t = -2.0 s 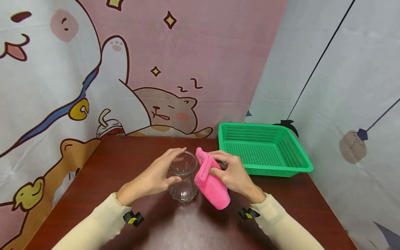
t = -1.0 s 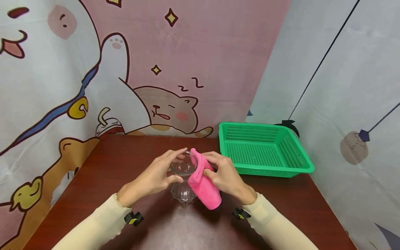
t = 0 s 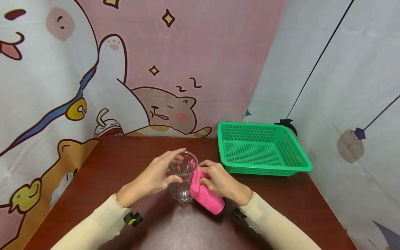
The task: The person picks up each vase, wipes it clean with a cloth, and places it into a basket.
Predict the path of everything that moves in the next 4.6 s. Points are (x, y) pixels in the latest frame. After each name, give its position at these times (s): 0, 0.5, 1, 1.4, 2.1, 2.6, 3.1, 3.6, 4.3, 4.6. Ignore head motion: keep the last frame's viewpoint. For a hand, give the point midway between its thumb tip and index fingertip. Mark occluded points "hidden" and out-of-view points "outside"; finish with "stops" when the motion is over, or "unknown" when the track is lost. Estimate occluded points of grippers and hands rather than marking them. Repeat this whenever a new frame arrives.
pink cloth: (206, 192) (208, 197) (210, 199) (210, 199) (209, 198) (207, 193) (205, 188) (206, 183) (205, 181) (205, 180)
right hand: (201, 177) (204, 182) (206, 187) (205, 188) (203, 184) (201, 176) (200, 171) (200, 167) stops

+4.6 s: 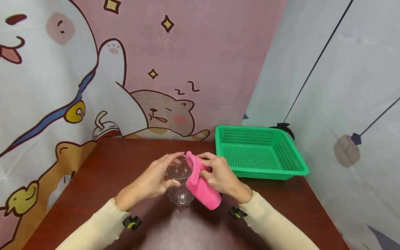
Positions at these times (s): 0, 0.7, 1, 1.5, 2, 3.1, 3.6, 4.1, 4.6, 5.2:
pink cloth: (202, 183) (202, 193) (204, 197) (208, 203) (206, 202) (202, 187) (204, 182) (203, 182) (201, 189) (205, 197)
right hand: (199, 167) (197, 177) (200, 182) (204, 190) (201, 187) (197, 170) (200, 165) (199, 166) (197, 173) (201, 182)

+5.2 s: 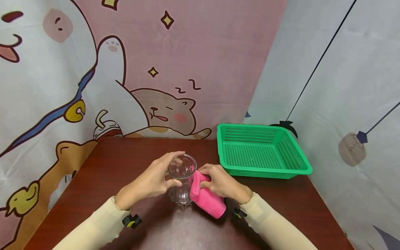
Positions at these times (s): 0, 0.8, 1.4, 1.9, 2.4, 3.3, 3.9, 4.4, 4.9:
pink cloth: (206, 197) (209, 202) (209, 202) (209, 201) (207, 195) (205, 185) (208, 182) (211, 184) (212, 184)
right hand: (202, 181) (204, 189) (203, 189) (203, 186) (200, 179) (200, 168) (204, 165) (207, 167) (208, 168)

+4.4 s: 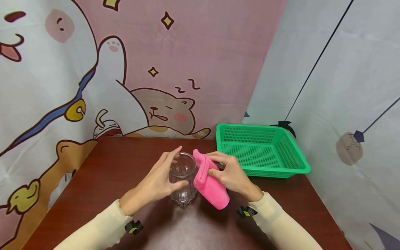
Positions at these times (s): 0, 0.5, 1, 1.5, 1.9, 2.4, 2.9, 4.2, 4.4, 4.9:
pink cloth: (210, 182) (211, 182) (214, 181) (213, 181) (213, 181) (210, 181) (206, 184) (206, 194) (208, 196) (210, 201)
right hand: (207, 166) (208, 166) (210, 165) (210, 165) (209, 165) (206, 166) (203, 167) (201, 179) (202, 181) (204, 189)

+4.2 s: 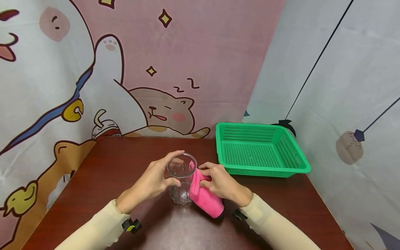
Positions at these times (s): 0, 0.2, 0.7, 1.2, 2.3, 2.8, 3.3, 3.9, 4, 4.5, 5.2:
pink cloth: (205, 194) (207, 197) (210, 202) (210, 202) (207, 197) (205, 193) (203, 187) (202, 184) (203, 184) (201, 187) (204, 196)
right hand: (201, 180) (201, 181) (203, 190) (204, 189) (201, 181) (199, 176) (199, 170) (200, 168) (200, 168) (199, 171) (201, 180)

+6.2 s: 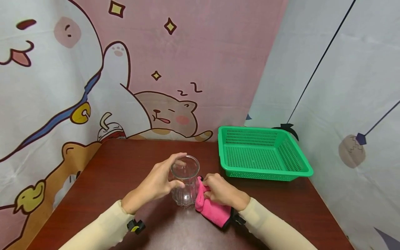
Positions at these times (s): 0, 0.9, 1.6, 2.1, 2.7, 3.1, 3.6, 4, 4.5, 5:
pink cloth: (211, 206) (208, 198) (206, 190) (207, 185) (206, 184) (205, 186) (205, 192) (207, 197) (210, 203) (212, 205)
right hand: (210, 195) (202, 182) (201, 173) (204, 168) (203, 168) (202, 170) (203, 176) (204, 181) (205, 189) (208, 193)

